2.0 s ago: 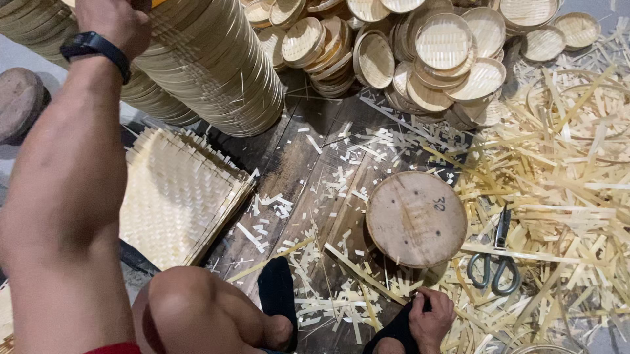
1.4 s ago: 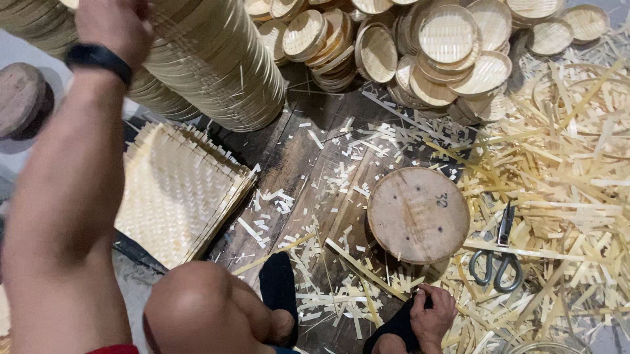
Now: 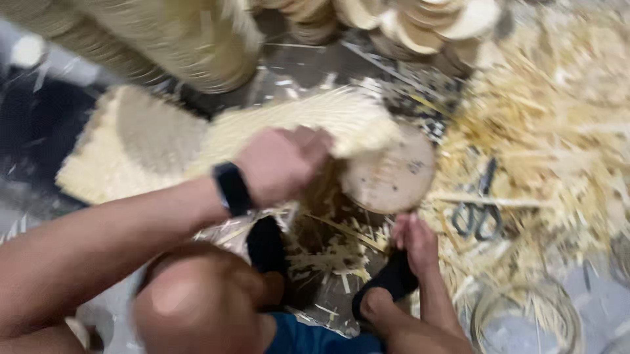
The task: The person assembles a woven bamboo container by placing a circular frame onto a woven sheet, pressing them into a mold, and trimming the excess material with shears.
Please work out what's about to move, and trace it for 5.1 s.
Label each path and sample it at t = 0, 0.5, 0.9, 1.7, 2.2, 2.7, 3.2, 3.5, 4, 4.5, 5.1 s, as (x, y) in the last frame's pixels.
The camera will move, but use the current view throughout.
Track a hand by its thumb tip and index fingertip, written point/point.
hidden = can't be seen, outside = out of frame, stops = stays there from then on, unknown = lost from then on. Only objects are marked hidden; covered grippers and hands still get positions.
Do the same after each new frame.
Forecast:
woven bamboo sheet: (295, 128) (416, 165) (418, 160) (415, 159) (420, 164) stops
thin bamboo hoop: hidden hidden hidden hidden (575, 353) outside (510, 159) (472, 169) (460, 207) (456, 149) (451, 164)
left hand: (308, 164)/(322, 146) (391, 220)/(401, 214) (360, 154)/(352, 155) (356, 151)/(341, 144) (346, 143)/(335, 134) (456, 149)/(455, 130) (431, 113)/(438, 128) (413, 109)/(408, 124) (447, 128)/(428, 142) (377, 118)/(378, 139) (371, 137)/(375, 156)
right hand: (412, 218)/(398, 219) (465, 202)/(457, 201) (449, 189)/(450, 194) (511, 261)/(527, 266) outside/(533, 352) outside outside/(591, 173) (578, 171)/(551, 192) (553, 186)/(536, 206) (556, 188)/(522, 208) (544, 192)/(522, 219)

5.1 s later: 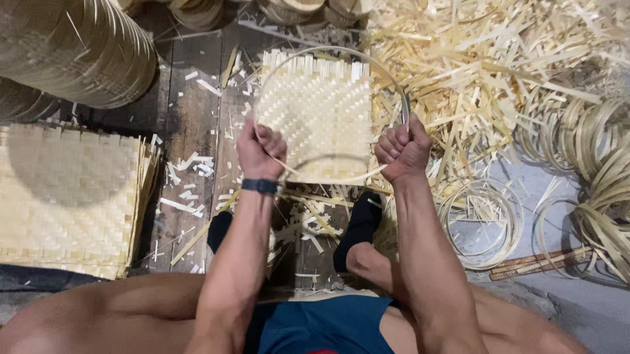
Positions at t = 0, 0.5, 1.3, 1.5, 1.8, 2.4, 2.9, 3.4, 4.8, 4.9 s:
woven bamboo sheet: (315, 118) (315, 118) (309, 127) (308, 126) (306, 128) (304, 120) (309, 107) (301, 116) (300, 126) (300, 126)
thin bamboo hoop: (331, 114) (313, 112) (311, 130) (310, 129) (308, 132) (304, 127) (305, 110) (300, 104) (300, 126) (300, 126)
left hand: (247, 114)/(257, 133) (249, 123)/(251, 117) (259, 137)/(252, 131) (258, 136)/(252, 131) (257, 139)/(251, 133) (254, 134)/(250, 131) (298, 80)/(297, 79) (296, 78)/(292, 86) (259, 100)/(260, 107) (241, 108)/(243, 112)
right hand: (416, 110)/(408, 142) (368, 120)/(370, 115) (354, 141)/(358, 137) (355, 140)/(358, 136) (354, 141)/(357, 138) (350, 137)/(355, 133) (279, 180)/(279, 147) (311, 83)/(311, 81) (348, 105)/(350, 111) (371, 113)/(374, 108)

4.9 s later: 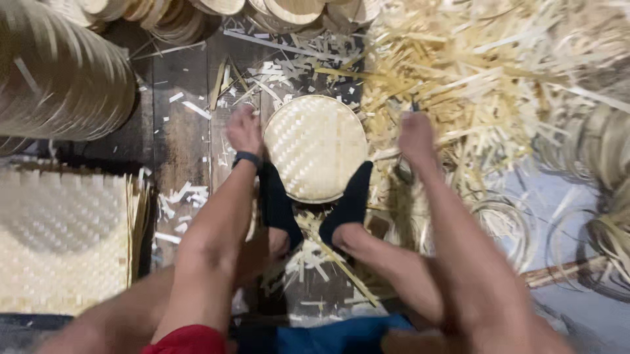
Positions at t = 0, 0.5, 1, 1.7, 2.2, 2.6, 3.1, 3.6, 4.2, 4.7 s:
woven bamboo sheet: (314, 148) (314, 148) (324, 152) (348, 167) (352, 153) (339, 169) (343, 168) (346, 169) (342, 172) (338, 175)
dark metal shears: (414, 123) (414, 123) (414, 123) (414, 123) (426, 147) (433, 232) (414, 192) (393, 167) (397, 163) (401, 164)
left hand: (253, 111)/(256, 114) (251, 137)/(246, 145) (252, 133)/(258, 129) (325, 177)/(319, 134) (355, 203)/(363, 138) (335, 189)/(360, 145) (365, 189)/(352, 152) (364, 192)/(352, 150) (352, 202)/(359, 162) (344, 194)/(365, 170)
right hand: (404, 123)/(408, 116) (456, 197)/(461, 191) (374, 157)/(377, 158) (409, 172)/(408, 170) (419, 178)/(436, 165) (422, 236)/(428, 247) (413, 202)/(419, 202) (402, 177)/(413, 171) (407, 178)/(416, 172) (409, 167)/(422, 166)

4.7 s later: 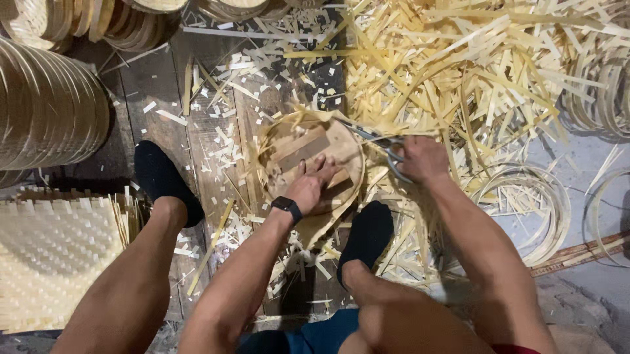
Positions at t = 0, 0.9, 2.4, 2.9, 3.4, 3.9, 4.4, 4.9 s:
dark metal shears: (382, 147) (383, 145) (380, 146) (375, 143) (371, 139) (369, 135) (362, 140) (355, 134)
left hand: (325, 186)/(342, 158) (321, 201)/(332, 186) (337, 189)/(318, 142) (330, 196)/(330, 150) (335, 188)/(335, 156) (331, 197)/(339, 176) (320, 207)/(330, 193) (316, 214)/(322, 206)
right hand: (389, 149)/(404, 146) (389, 151)/(401, 140) (390, 156)/(397, 147) (387, 155)/(396, 153) (380, 152)/(394, 136) (376, 146)/(390, 129) (372, 147)/(380, 139) (378, 144)/(387, 130)

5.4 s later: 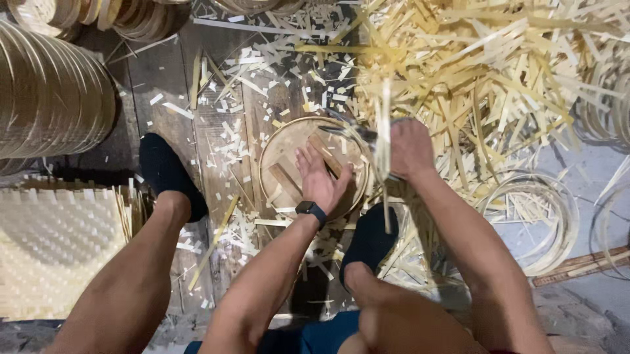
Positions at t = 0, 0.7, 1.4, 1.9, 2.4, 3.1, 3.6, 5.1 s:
round wooden mold: (313, 169) (312, 167) (315, 172) (313, 176) (314, 176) (319, 165) (311, 155) (335, 146)
woven bamboo sheet: (313, 169) (312, 167) (315, 172) (314, 176) (314, 176) (319, 165) (311, 156) (290, 154)
thin bamboo hoop: hidden hidden hidden (314, 176) (314, 176) (319, 165) (311, 156) (290, 154)
dark metal shears: (366, 135) (368, 133) (432, 140) (427, 145) stops
left hand: (350, 167)/(307, 143) (353, 177)/(313, 144) (326, 122)/(317, 108) (340, 125)/(331, 118) (275, 144)/(268, 145) (273, 189)/(277, 187) (274, 181)/(275, 180) (231, 108)/(239, 118)
right hand: (387, 143)/(399, 142) (407, 141)/(404, 134) (439, 158)/(442, 160) (367, 164)/(370, 165) (360, 185)/(364, 190) (359, 193)/(355, 196) (354, 183)/(354, 188) (374, 184)/(353, 180)

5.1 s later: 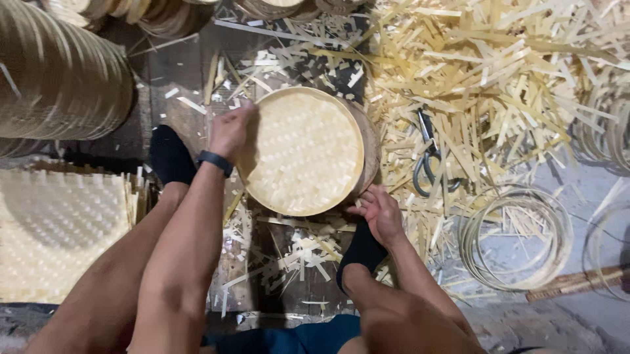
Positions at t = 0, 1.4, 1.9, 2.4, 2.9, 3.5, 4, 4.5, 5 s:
woven bamboo sheet: (61, 232) (61, 232) (61, 232) (61, 232) (56, 228) (4, 219) (316, 157) (334, 139) (329, 138)
left hand: (250, 103)/(255, 114) outside outside outside (126, 239)/(111, 231) outside (310, 218)/(329, 194) (283, 151)/(276, 149) (288, 149)/(278, 151)
right hand: (378, 186)/(358, 181) (375, 204)/(378, 202) (377, 199)/(380, 197) (376, 193)/(382, 191) (377, 192)/(385, 191) (375, 189)/(382, 188) (402, 160)/(394, 160) (390, 163)/(391, 159) (461, 195)/(475, 193)

